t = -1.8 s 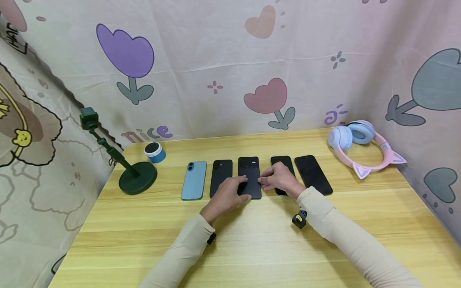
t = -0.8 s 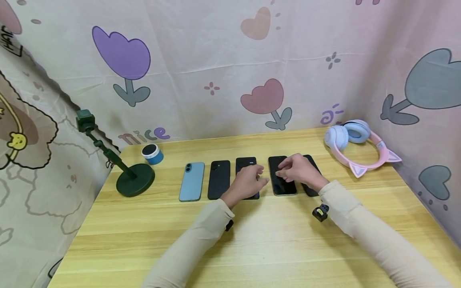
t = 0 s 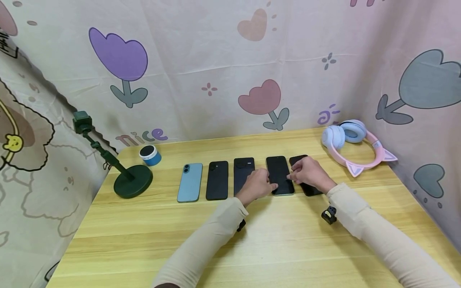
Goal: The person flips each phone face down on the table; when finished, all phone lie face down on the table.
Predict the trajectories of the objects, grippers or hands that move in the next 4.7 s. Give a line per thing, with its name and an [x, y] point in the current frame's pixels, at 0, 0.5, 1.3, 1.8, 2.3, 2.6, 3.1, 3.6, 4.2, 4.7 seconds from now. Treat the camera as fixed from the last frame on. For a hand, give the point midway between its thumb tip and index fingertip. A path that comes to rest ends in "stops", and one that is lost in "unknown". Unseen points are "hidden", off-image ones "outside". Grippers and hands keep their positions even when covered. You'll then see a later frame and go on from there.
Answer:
light blue phone: [279, 175] [279, 175] [279, 175] [278, 175] [275, 174] [273, 174] [270, 174] stops
left hand: [270, 188] [271, 191] [271, 188] [270, 184] [267, 182] [264, 179] [262, 178] [262, 178] [265, 179] [268, 180]
right hand: [287, 174] [285, 177] [283, 179] [281, 180] [280, 181] [275, 181] [269, 177] stops

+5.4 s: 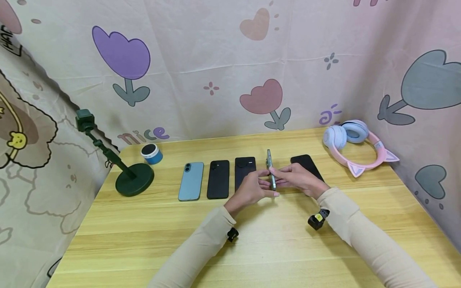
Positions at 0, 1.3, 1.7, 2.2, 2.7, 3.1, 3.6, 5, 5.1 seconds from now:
left hand: [271, 184] [270, 187] [270, 188] [271, 186] [283, 180] [296, 181] [305, 196] [309, 188] [309, 188]
right hand: [267, 174] [274, 172] [278, 175] [282, 176] [293, 171] [306, 170] [317, 162] [313, 175] [313, 174]

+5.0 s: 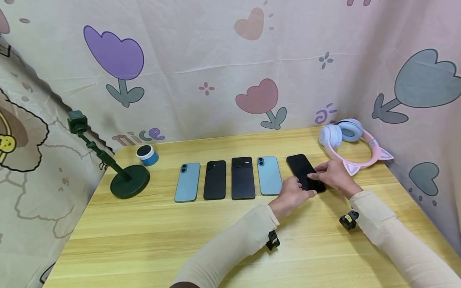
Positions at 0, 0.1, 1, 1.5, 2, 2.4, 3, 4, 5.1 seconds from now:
black phone: [305, 174] [306, 174] [301, 172] stops
left hand: [306, 187] [306, 187] [297, 181] [296, 180] [294, 180] [294, 179] [299, 181] [302, 185] [303, 191]
right hand: [309, 174] [309, 173] [304, 172] [300, 171] [297, 171] [295, 171] [293, 171] [296, 169] [303, 170]

